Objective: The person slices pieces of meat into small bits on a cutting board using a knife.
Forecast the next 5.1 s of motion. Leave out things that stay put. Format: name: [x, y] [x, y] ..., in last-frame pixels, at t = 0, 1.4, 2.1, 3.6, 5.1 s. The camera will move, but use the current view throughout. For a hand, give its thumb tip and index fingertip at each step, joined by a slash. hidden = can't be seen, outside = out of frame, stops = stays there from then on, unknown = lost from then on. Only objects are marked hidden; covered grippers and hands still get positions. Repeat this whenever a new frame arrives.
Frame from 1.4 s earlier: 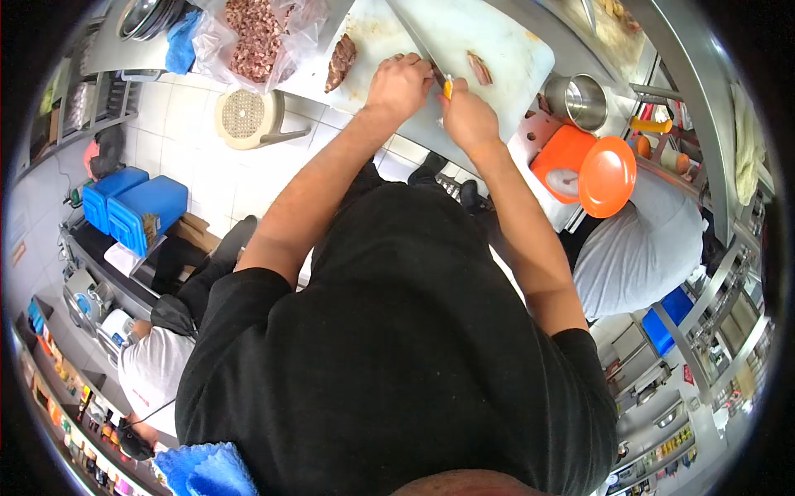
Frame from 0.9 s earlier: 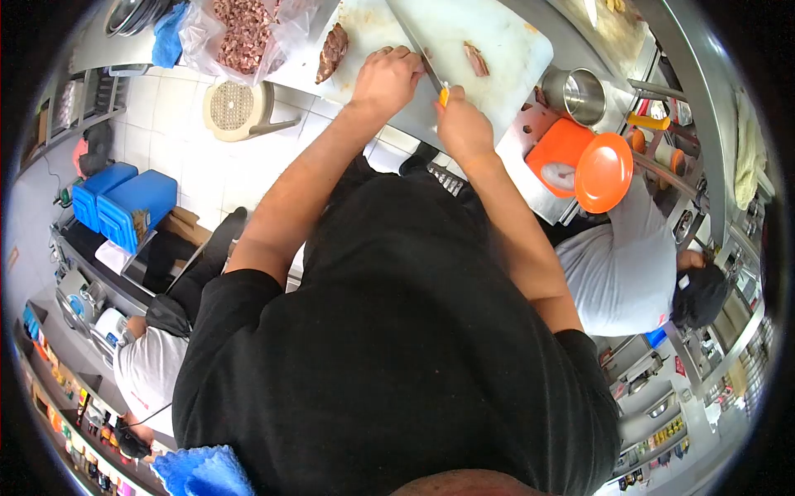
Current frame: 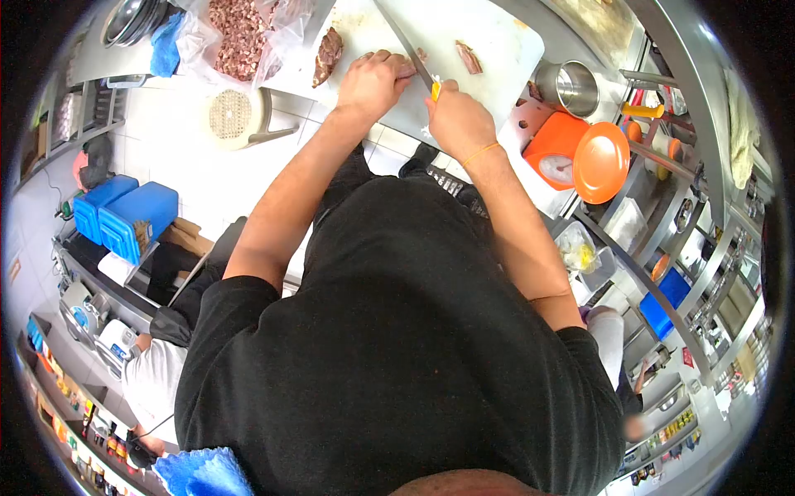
knife with yellow handle: [414, 57] [408, 76] [408, 79] [411, 115] [498, 122]
bunch of meat strips: [419, 57] [406, 64] [407, 65] [401, 42] hidden
left hand: [403, 76]/[404, 69] [392, 70]/[393, 62] [389, 69]/[388, 63] [414, 54]/[425, 48] [468, 64]/[478, 63]
right hand: [429, 101]/[448, 97] [422, 121]/[442, 117] [423, 123]/[442, 118] [403, 143]/[410, 153] [495, 168]/[509, 173]

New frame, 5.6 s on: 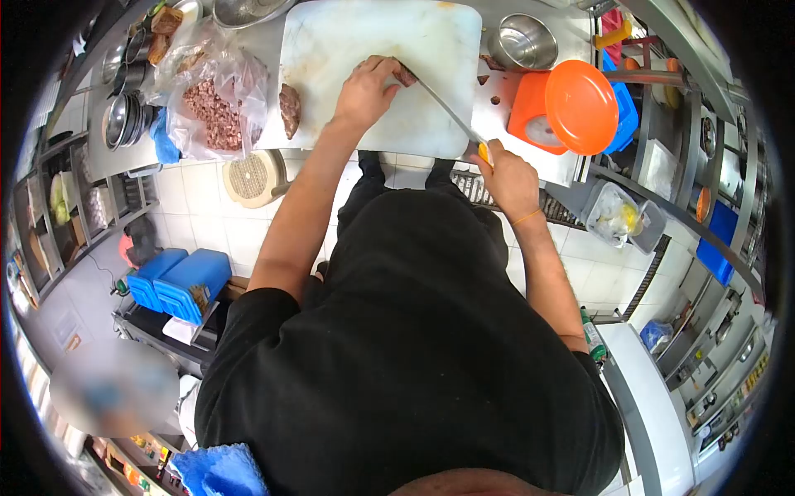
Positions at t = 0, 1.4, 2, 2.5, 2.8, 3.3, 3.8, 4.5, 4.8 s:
knife with yellow handle: [452, 114] [441, 112] [438, 105] [420, 90] [426, 90] [436, 107] [419, 93] [480, 117] [483, 111]
small stack of meat slices: [405, 74] [402, 74] [402, 74] [402, 75] [401, 75] [399, 72] [400, 71] [416, 72] [420, 82]
left hand: [394, 85]/[398, 68] [398, 81]/[392, 72] [397, 80]/[392, 72] [398, 81]/[394, 73] [397, 83]/[392, 73] [397, 81]/[391, 74] [394, 82]/[393, 76] [412, 78]/[425, 68] [424, 90]/[419, 79]
right hand: [476, 158]/[494, 155] [466, 158]/[485, 154] [467, 153]/[485, 146] [444, 131]/[461, 125] [448, 129]/[467, 122] [463, 150]/[479, 140] [443, 133]/[462, 126] [504, 166]/[520, 155] [507, 155]/[518, 146]

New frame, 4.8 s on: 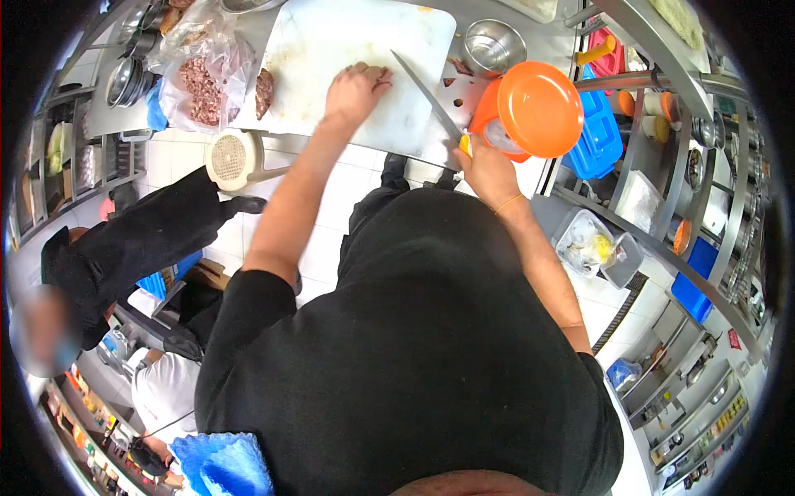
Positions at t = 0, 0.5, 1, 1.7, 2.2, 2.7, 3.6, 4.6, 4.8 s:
knife with yellow handle: [439, 108] [436, 109] [431, 114] [388, 81] [392, 90] [384, 88] [367, 76] [364, 87] [367, 94]
left hand: [386, 85]/[382, 74] [391, 102]/[378, 75] [389, 98]/[381, 84] [389, 96]/[385, 87] [385, 93]/[383, 86] [379, 92]/[374, 86] [370, 100]/[369, 94] [361, 105]/[363, 96] [361, 108]/[362, 100]
right hand: [458, 152]/[472, 145] [459, 153]/[475, 142] [455, 159]/[474, 150] [412, 118]/[429, 110] [415, 128]/[432, 119] [407, 123]/[426, 116] [387, 108]/[405, 97] [383, 118]/[401, 110] [382, 131]/[401, 124]

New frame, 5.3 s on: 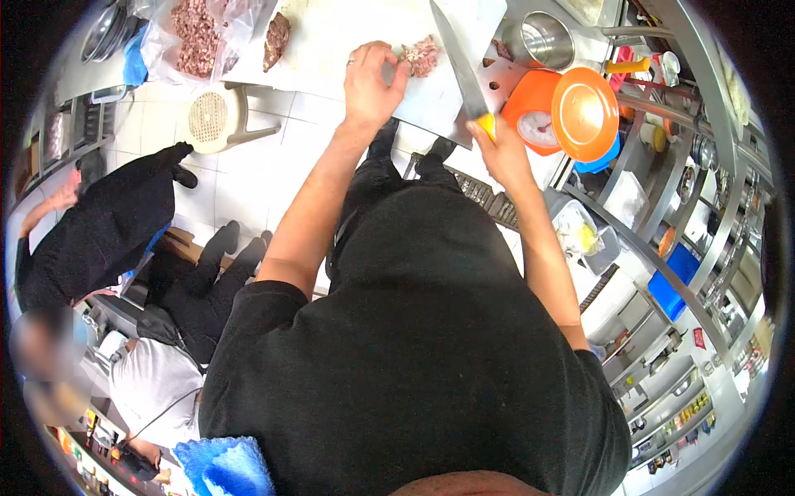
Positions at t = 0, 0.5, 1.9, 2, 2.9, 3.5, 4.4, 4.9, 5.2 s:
knife with yellow handle: [468, 82] [449, 103] [453, 77] [449, 70] [460, 75] [465, 75] [479, 106] [481, 112] [479, 114]
small stack of meat slices: [419, 57] hidden [224, 41] [196, 31] hidden hidden hidden hidden hidden
dark brown chunk of meat: [276, 41] [276, 41] [276, 41] [276, 41] [274, 39] [405, 54] [419, 53] stops
left hand: [406, 67]/[394, 52] [456, 51]/[450, 28] [205, 43]/[205, 33] [171, 38]/[173, 27] [312, 48]/[288, 24] [404, 70]/[406, 33] [411, 53]/[419, 33] [421, 42]/[416, 33] [420, 42]/[419, 32]
right hand: [470, 127]/[484, 129] [442, 142]/[450, 148] [471, 126]/[488, 119] [470, 124]/[488, 116] [475, 126]/[489, 118] [474, 124]/[488, 114] [494, 156]/[505, 151] [504, 169]/[512, 167] [507, 176]/[511, 173]

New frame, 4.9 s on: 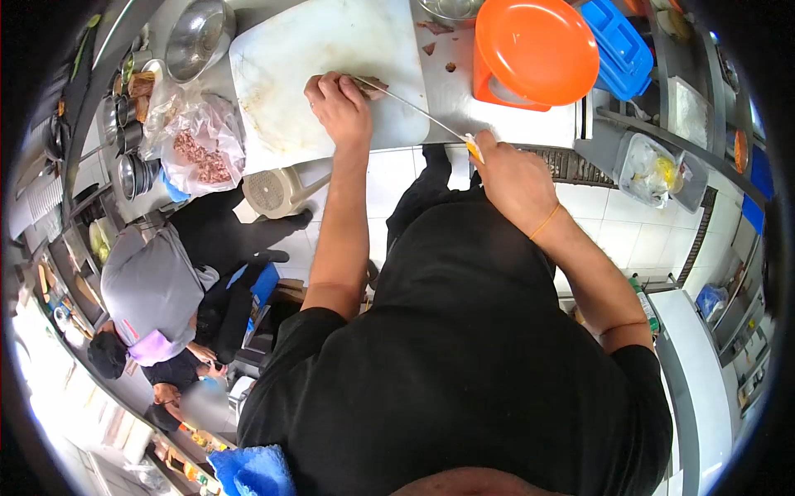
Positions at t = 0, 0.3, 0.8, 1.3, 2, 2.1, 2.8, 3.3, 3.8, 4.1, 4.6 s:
knife with yellow handle: [426, 115] [426, 117] [419, 111] [405, 94] [414, 116] [412, 115] [411, 110] [391, 92] [408, 123] [390, 105] [395, 107]
right hand: [480, 159]/[491, 152] [488, 164]/[493, 158] [475, 151]/[477, 144] [444, 125]/[452, 117] [476, 163]/[481, 162] [471, 162]/[477, 159] [467, 154]/[470, 149] [437, 129]/[449, 119] [466, 175]/[470, 167] [441, 145]/[445, 139] [440, 147]/[447, 139]

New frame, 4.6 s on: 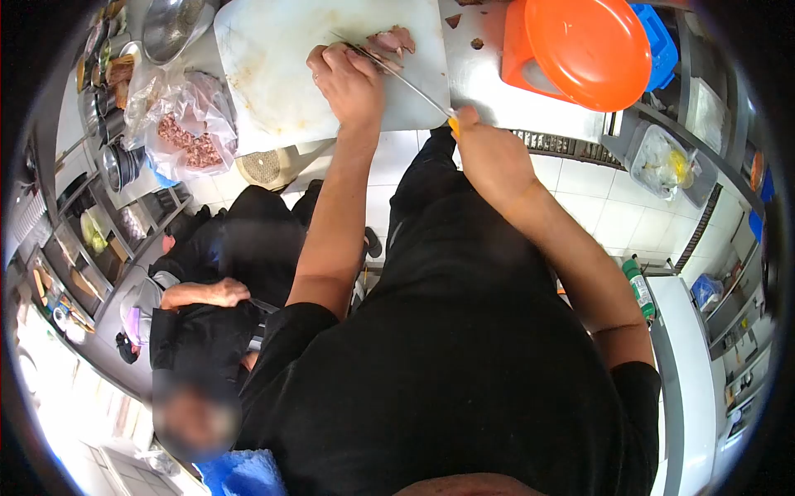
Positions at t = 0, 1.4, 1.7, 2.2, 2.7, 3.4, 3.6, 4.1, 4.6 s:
knife with yellow handle: [412, 87] [415, 94] [382, 64] [405, 98] [394, 89] [384, 76] [396, 82] [382, 85] [391, 93]
left hand: [353, 53]/[345, 48] [350, 54]/[344, 49] [349, 54]/[342, 49] [347, 60]/[337, 50] [345, 59]/[337, 48] [345, 57]/[338, 48] [344, 55]/[336, 48] [338, 59]/[330, 52] [340, 59]/[327, 49]
right hand: [464, 136]/[472, 127] [464, 146]/[476, 141] [427, 105]/[442, 95] [455, 156]/[474, 145] [443, 146]/[462, 136] [430, 121]/[446, 110] [444, 132]/[459, 122] [428, 135]/[449, 118] [437, 148]/[457, 136]

